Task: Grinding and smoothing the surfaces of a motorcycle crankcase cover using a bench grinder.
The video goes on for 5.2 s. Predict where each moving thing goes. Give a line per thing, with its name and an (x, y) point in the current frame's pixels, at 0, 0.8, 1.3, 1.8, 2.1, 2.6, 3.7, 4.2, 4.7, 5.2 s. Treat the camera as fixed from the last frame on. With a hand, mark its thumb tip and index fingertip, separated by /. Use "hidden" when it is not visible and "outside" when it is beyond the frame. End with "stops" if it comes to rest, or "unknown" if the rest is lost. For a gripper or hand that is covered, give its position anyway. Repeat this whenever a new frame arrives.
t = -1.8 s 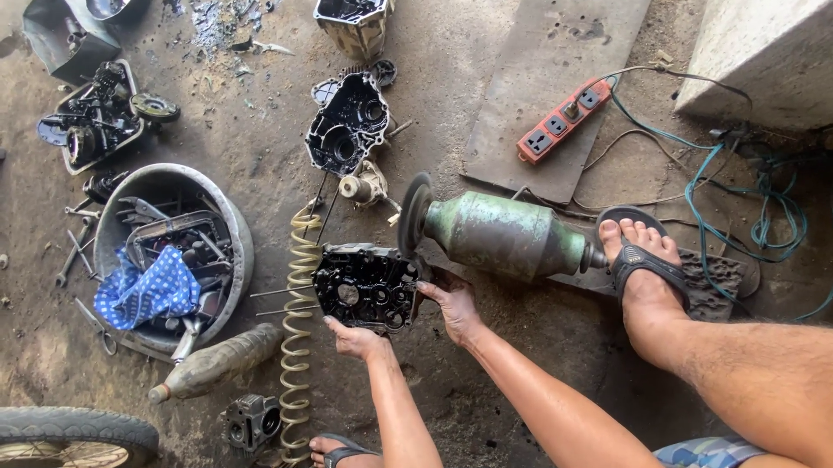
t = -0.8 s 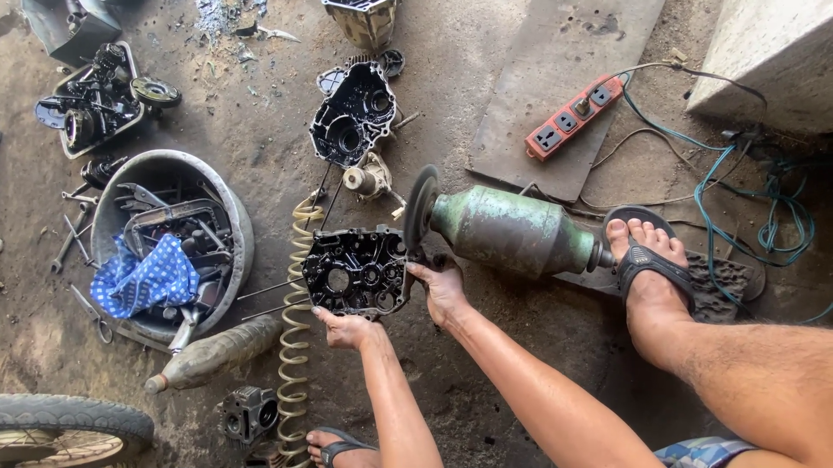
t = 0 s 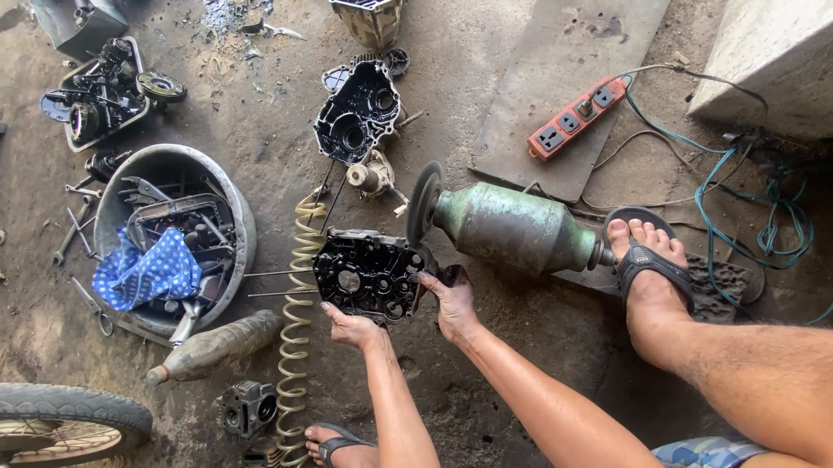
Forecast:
black oily crankcase half with long studs: (368, 274) (400, 290) (410, 294) (384, 294) (380, 294) (381, 293) (388, 301) (382, 299) (382, 293) (378, 293)
left hand: (329, 310)/(344, 304) (322, 320)/(323, 317) (354, 288)/(360, 286) (323, 284)/(330, 292) (321, 277)/(327, 290) (315, 278)/(332, 300) (333, 289)/(346, 312) (313, 294)/(325, 296) (322, 300)/(343, 306) (312, 295)/(334, 307)
right hand: (416, 277)/(435, 272) (449, 289)/(453, 271) (461, 289)/(464, 279) (427, 270)/(436, 258) (429, 266)/(436, 261) (420, 264)/(432, 253) (427, 275)/(435, 269) (420, 277)/(429, 265) stops

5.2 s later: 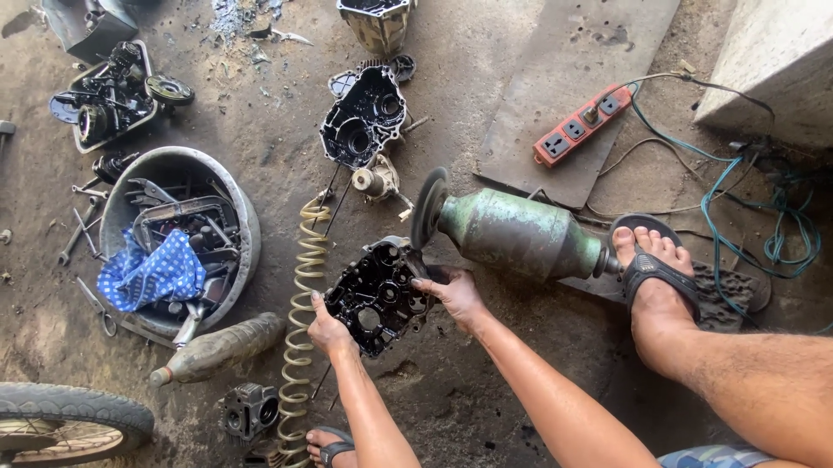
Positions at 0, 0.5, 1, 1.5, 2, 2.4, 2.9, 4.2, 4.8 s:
black oily crankcase half with long studs: (380, 296) (384, 300) (379, 293) (380, 285) (378, 290) (375, 296) (375, 291) (365, 269) (371, 277)
right hand: (420, 282)/(426, 267) (419, 288)/(424, 275) (418, 280)/(426, 263) (421, 282)/(427, 270) (418, 293)/(423, 279) (419, 302)/(421, 283) (414, 292)/(418, 270) (405, 272)/(412, 261) (406, 282)/(417, 276)

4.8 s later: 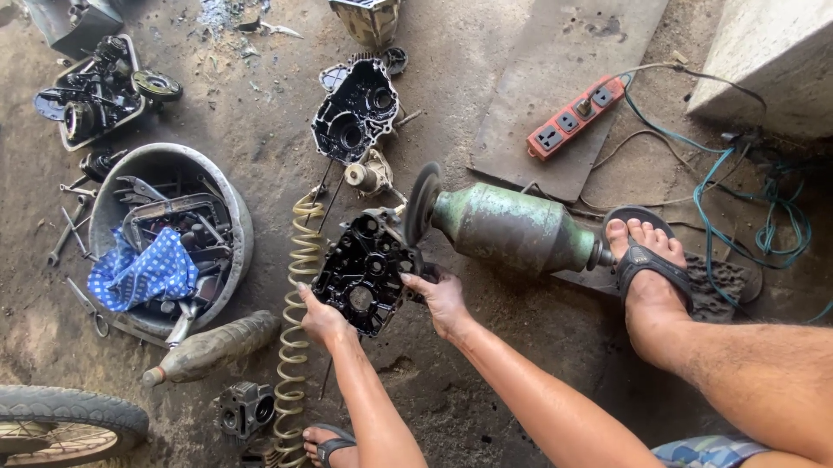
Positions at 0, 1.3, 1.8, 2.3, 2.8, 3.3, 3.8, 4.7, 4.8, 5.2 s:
black oily crankcase half with long studs: (366, 272) (396, 288) (388, 282) (374, 280) (374, 280) (376, 285) (377, 294) (370, 317) (372, 312) (381, 289)
left hand: (301, 285)/(328, 302) (322, 349)/(337, 338) (310, 338)/(318, 325) (293, 321)/(302, 311) (299, 322)/(305, 314) (293, 324)/(296, 321) (274, 299)/(289, 306) (305, 266)/(318, 280) (309, 261)/(324, 274) (359, 257)/(358, 246)
right hand: (401, 276)/(412, 270) (443, 277)/(436, 290) (435, 266)/(438, 270) (422, 263)/(429, 263) (418, 262)/(426, 262) (416, 271)/(421, 272) (445, 277)/(452, 274) (405, 296)/(407, 270) (405, 298)/(410, 268) (373, 326)/(401, 280)

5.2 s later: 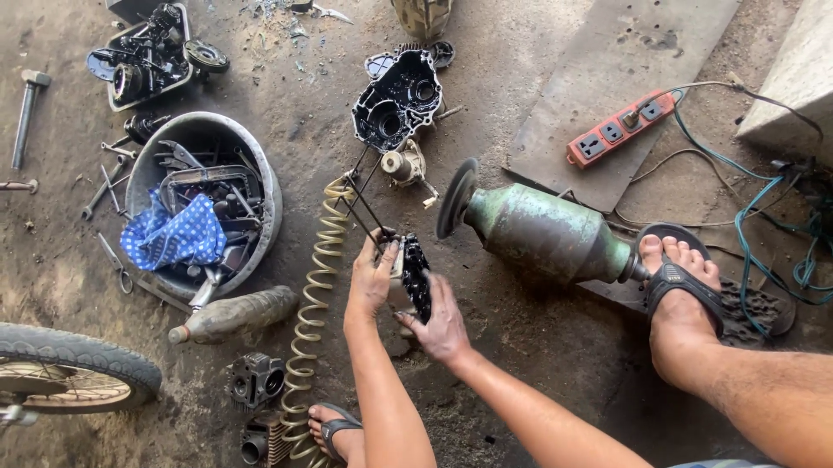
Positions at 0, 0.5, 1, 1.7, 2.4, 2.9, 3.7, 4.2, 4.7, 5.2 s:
black oily crankcase half with long studs: (407, 278) (412, 262) (413, 262) (436, 270) (435, 268) (437, 266) (424, 268) (400, 275) (423, 298) (438, 291)
left hand: (391, 243)/(389, 233) (402, 244)/(387, 225) (399, 252)/(396, 254) (426, 248)/(424, 245) (422, 252)/(422, 246) (427, 246)/(428, 242) (413, 250)/(412, 243) (361, 244)/(371, 260) (379, 253)/(397, 250) (412, 259)/(406, 245)
right hand: (396, 313)/(427, 271) (405, 307)/(422, 289) (402, 303)/(418, 292) (417, 295)/(438, 290) (415, 298)/(437, 293) (421, 291)/(439, 286) (407, 295)/(428, 289) (396, 306)/(417, 295) (436, 308)/(444, 294) (462, 280)/(471, 280)

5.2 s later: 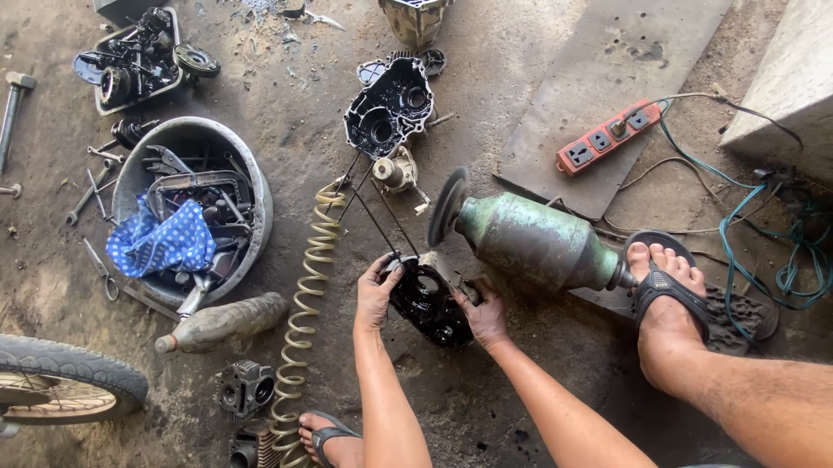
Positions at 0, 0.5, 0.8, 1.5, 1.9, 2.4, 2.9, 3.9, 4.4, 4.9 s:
black oily crankcase half with long studs: (428, 299) (430, 297) (428, 292) (426, 294) (425, 293) (412, 287) (407, 273) (408, 290) (407, 288) (373, 308)
left hand: (403, 267)/(397, 253) (412, 248)/(405, 239) (407, 249)/(402, 238) (411, 242)/(405, 234) (411, 242)/(405, 234) (391, 233)/(385, 227) (382, 216)/(376, 212) (403, 235)/(396, 228) (380, 249)/(373, 241) (312, 245)/(308, 248)
right hand: (452, 288)/(462, 287) (454, 277)/(462, 284) (449, 279)/(458, 282) (450, 275)/(455, 283) (450, 273)/(457, 282) (433, 260)/(440, 268) (423, 258)/(437, 255) (427, 283)/(436, 280) (418, 298)/(436, 289) (380, 349)/(394, 328)

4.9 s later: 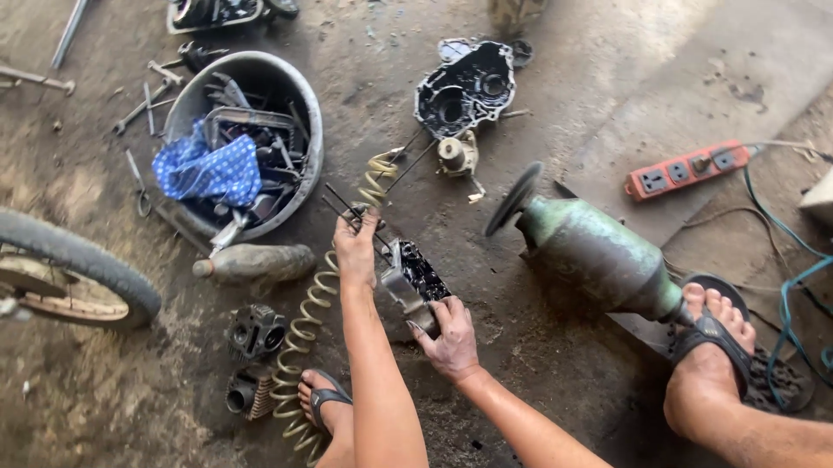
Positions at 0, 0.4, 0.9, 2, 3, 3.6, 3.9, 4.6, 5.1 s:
black oily crankcase half with long studs: (414, 283) (403, 311) (407, 304) (422, 244) (441, 240) (457, 253) (458, 259) (458, 263) (459, 269)
left hand: (371, 206)/(364, 209) (379, 234)/(391, 252) (403, 238)/(401, 212) (395, 185)/(395, 198) (437, 174)/(421, 181) (458, 186)/(442, 192) (450, 191)/(440, 196) (455, 191)/(430, 197) (448, 201)/(443, 209)
right hand: (410, 325)/(429, 308) (413, 301)/(424, 249) (421, 303)/(421, 290) (447, 267)/(456, 256) (463, 273)/(468, 268) (479, 282)/(480, 280) (477, 288)/(477, 283) (482, 286)/(481, 293) (476, 296)/(477, 300)

